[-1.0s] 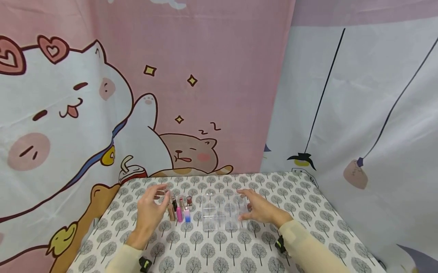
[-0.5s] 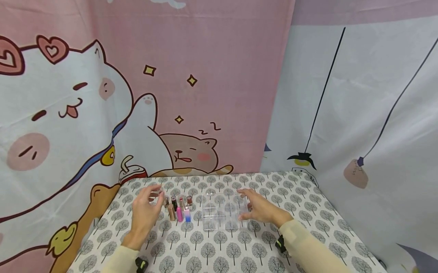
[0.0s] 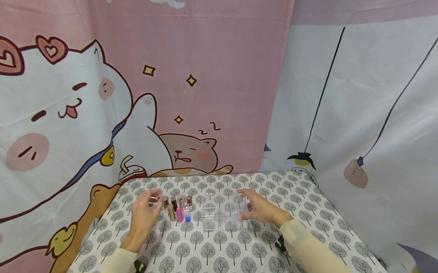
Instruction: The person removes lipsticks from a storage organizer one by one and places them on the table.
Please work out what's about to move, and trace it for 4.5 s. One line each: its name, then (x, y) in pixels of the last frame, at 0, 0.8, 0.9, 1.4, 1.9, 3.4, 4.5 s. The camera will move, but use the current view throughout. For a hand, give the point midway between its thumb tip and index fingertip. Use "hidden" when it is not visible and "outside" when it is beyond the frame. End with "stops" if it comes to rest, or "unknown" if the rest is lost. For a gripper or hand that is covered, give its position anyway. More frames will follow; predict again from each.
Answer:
small lipstick with clear cap: (155, 201) (156, 206) (156, 206) (156, 208) (157, 208) (163, 205) (163, 205)
left hand: (165, 196) (166, 204) (166, 205) (166, 207) (167, 207) (175, 200) (204, 201)

